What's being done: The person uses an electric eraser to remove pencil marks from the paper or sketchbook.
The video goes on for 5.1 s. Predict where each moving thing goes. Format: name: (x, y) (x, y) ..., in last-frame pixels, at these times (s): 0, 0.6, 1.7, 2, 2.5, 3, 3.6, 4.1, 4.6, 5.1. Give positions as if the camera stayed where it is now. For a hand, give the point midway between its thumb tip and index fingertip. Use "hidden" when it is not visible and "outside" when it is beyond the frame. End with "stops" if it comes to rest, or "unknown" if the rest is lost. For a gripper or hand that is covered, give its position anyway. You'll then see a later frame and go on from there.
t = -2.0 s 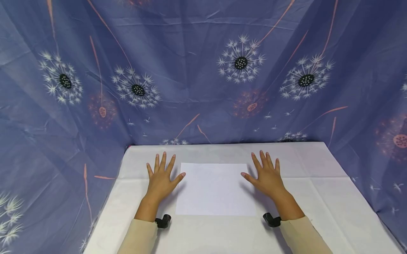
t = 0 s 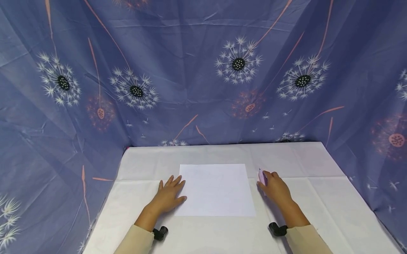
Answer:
lilac electric eraser: (262, 178) (260, 177) (253, 189) (252, 192) (251, 195) (249, 196) (250, 195) (250, 195) stops
right hand: (266, 178) (265, 178) (254, 190) (254, 192) (253, 194) (251, 195) (252, 195) (252, 194) (250, 196) (248, 196)

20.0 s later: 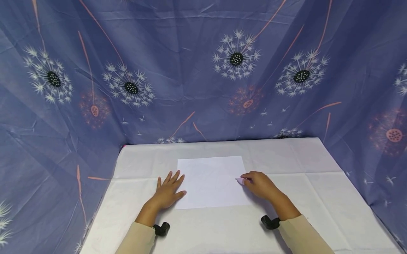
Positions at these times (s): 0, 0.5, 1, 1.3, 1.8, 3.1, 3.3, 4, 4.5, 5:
lilac electric eraser: (242, 181) (240, 181) (238, 182) (238, 183) (240, 181) (238, 183) (237, 184) stops

